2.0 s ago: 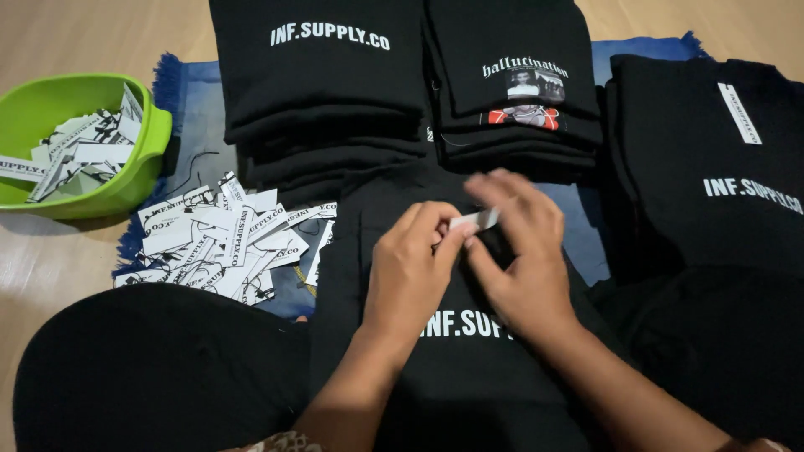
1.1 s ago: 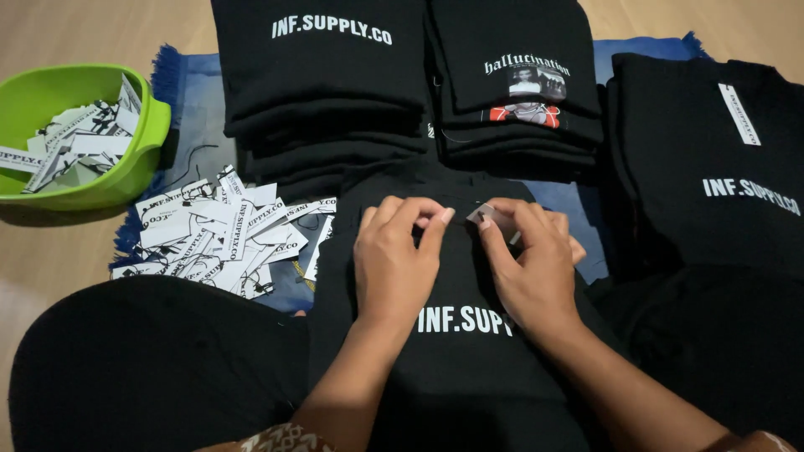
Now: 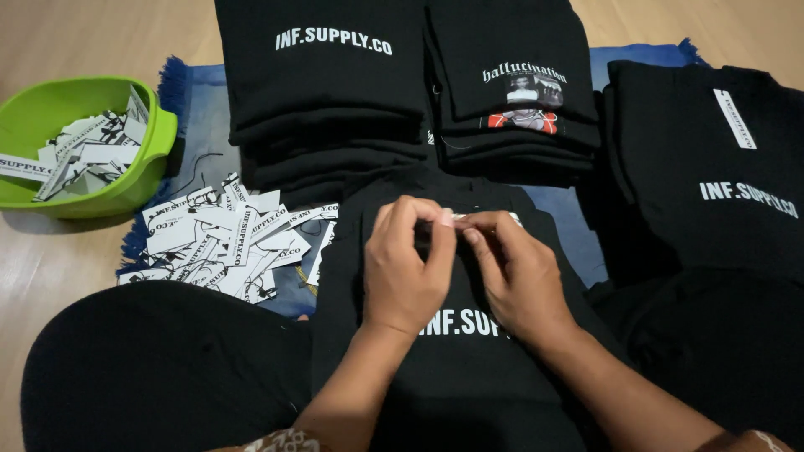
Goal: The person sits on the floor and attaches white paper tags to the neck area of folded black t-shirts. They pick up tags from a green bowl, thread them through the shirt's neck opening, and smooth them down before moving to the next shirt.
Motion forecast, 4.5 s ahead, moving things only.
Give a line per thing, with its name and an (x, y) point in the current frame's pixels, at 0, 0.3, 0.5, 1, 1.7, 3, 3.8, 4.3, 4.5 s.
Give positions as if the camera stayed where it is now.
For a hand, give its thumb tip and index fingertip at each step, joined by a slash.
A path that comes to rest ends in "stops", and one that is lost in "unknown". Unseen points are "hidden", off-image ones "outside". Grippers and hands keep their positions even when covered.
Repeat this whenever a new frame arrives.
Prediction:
white paper brand tag: (482, 218) (491, 216) (513, 227) (470, 275) (484, 301) (481, 282) (472, 284) (479, 278) (484, 276)
left hand: (447, 216)/(441, 229) (429, 200)/(420, 211) (390, 198)/(392, 220) (361, 198)/(367, 213) (461, 229)/(458, 223) (461, 206)/(458, 209) (447, 210)/(444, 213) (460, 201)/(454, 205) (462, 200)/(457, 205)
right hand: (468, 235)/(459, 228) (461, 243)/(456, 233) (467, 244)/(458, 232) (469, 239)/(468, 252) (455, 221)/(455, 213) (477, 217)/(486, 206) (473, 201)/(468, 198) (474, 210)/(474, 206) (474, 210)/(473, 207)

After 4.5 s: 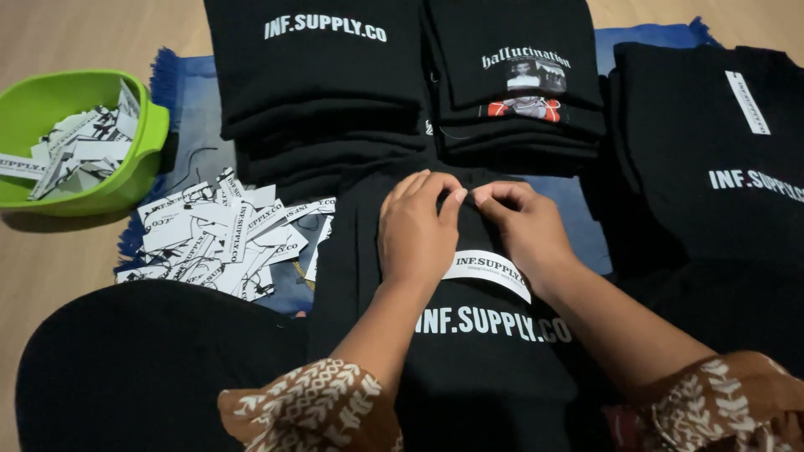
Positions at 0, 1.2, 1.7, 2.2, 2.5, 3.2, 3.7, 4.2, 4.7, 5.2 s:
left hand: (462, 193)/(457, 198) (463, 202)/(467, 202) (462, 202)/(467, 201) (464, 202)/(468, 201) (461, 203)/(467, 206) (449, 199)/(447, 200) (448, 198)/(446, 199) (449, 202)/(450, 202) stops
right hand: (474, 203)/(473, 200) (473, 204)/(474, 203) (477, 206)/(479, 202) (475, 211)/(478, 201) (481, 209)/(482, 198) (459, 207)/(462, 201) stops

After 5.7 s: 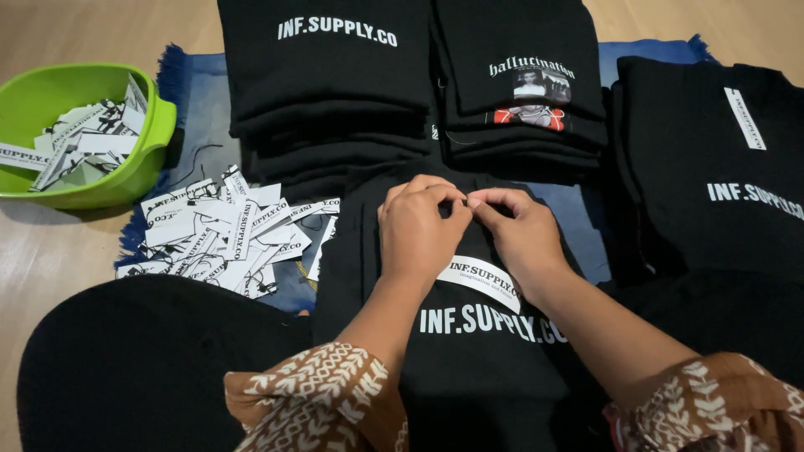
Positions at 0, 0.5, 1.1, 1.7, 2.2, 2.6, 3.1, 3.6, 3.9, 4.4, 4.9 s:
white paper brand tag: (480, 277) (481, 279) (480, 280) (480, 280) (479, 278) (484, 270) (491, 230) (495, 226) (494, 227) (506, 199) (491, 201)
left hand: (457, 207)/(461, 206) (460, 208)/(463, 208) (459, 205)/(461, 204) (460, 209)/(459, 208) (461, 206)/(462, 202) (462, 202)/(462, 200) (457, 205)/(461, 203) (477, 191)/(446, 186) (428, 197)/(410, 182) (422, 194)/(413, 176) (459, 212)/(456, 201)
right hand: (466, 208)/(468, 204) (469, 201)/(470, 208) (471, 206)/(471, 206) (480, 198)/(476, 198) (468, 201)/(471, 197) (497, 187)/(494, 186) (562, 198)/(565, 194) (517, 190)/(521, 184) (517, 203)/(525, 194) (541, 201)/(537, 191) (507, 210)/(514, 196)

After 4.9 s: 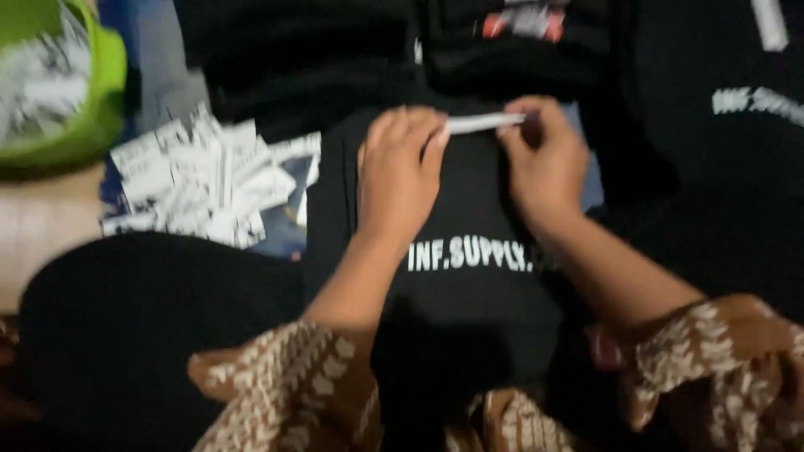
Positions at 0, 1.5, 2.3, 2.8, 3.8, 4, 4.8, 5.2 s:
white paper brand tag: (484, 123) (461, 160) (453, 171) (455, 170) (476, 154) (468, 159) (475, 155) (472, 129)
left hand: (449, 135)/(445, 125) (439, 108)/(433, 109) (447, 124)/(447, 126) (451, 127)/(449, 123) (460, 142)/(453, 121) (452, 142)/(462, 116) (488, 183)/(476, 131) (479, 144)/(474, 127)
right hand: (501, 133)/(509, 116) (437, 186)/(437, 123) (486, 134)/(482, 126) (485, 135)/(485, 127) (498, 133)/(501, 138) (505, 124)/(507, 129) (524, 134)/(521, 136) (521, 129)/(513, 111)

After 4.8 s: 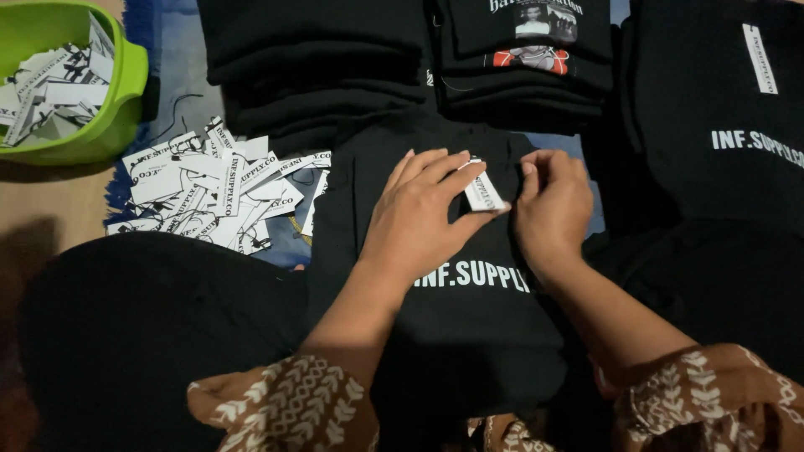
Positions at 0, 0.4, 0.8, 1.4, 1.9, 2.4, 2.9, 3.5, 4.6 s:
white paper brand tag: (481, 188) (479, 163) (491, 196) (484, 173) (473, 159) (476, 153) stops
left hand: (494, 218)/(483, 165) (486, 179)/(481, 161) (472, 199)/(505, 184) (467, 194)/(494, 162) (486, 180)/(476, 156) (472, 160)/(472, 156) (470, 161)/(469, 158) (464, 156)/(465, 156) (462, 151)/(465, 151)
right hand: (530, 167)/(527, 169) (528, 164)/(520, 146) (529, 166)/(530, 155) (518, 178)/(505, 166) (478, 182)/(485, 178) (460, 187)/(479, 192) (463, 191)/(486, 198) (457, 194)/(506, 201) (481, 185)/(495, 158)

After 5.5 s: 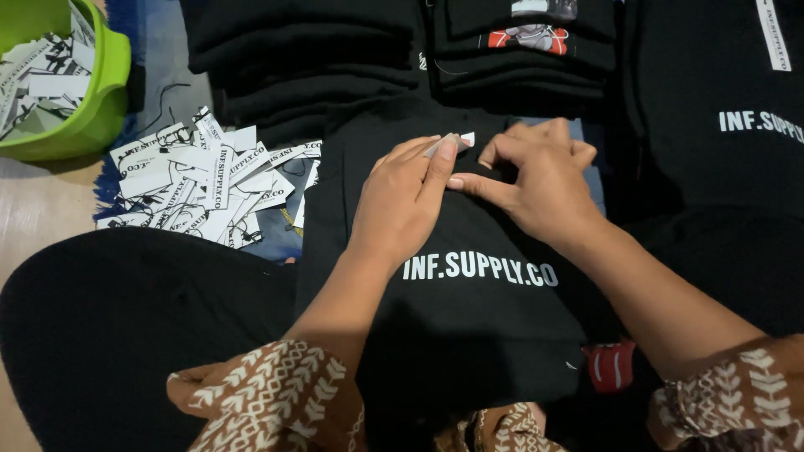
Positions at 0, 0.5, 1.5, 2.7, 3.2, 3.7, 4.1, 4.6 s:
white paper brand tag: (461, 141) (463, 141) (461, 141) (464, 141) (465, 144) (463, 158) (466, 163) (463, 137)
left hand: (454, 143)/(460, 142) (452, 142)/(458, 144) (454, 139)/(459, 155) (459, 148)/(460, 146) (458, 150)/(460, 148) (482, 178)/(471, 149) (470, 197)/(455, 164) (453, 151)/(458, 145)
right hand: (456, 183)/(490, 175) (471, 178)/(500, 136) (454, 176)/(486, 164) (446, 189)/(465, 191) (457, 189)/(487, 159) (497, 157)/(500, 130) (499, 169)/(496, 135) (499, 171)/(488, 145)

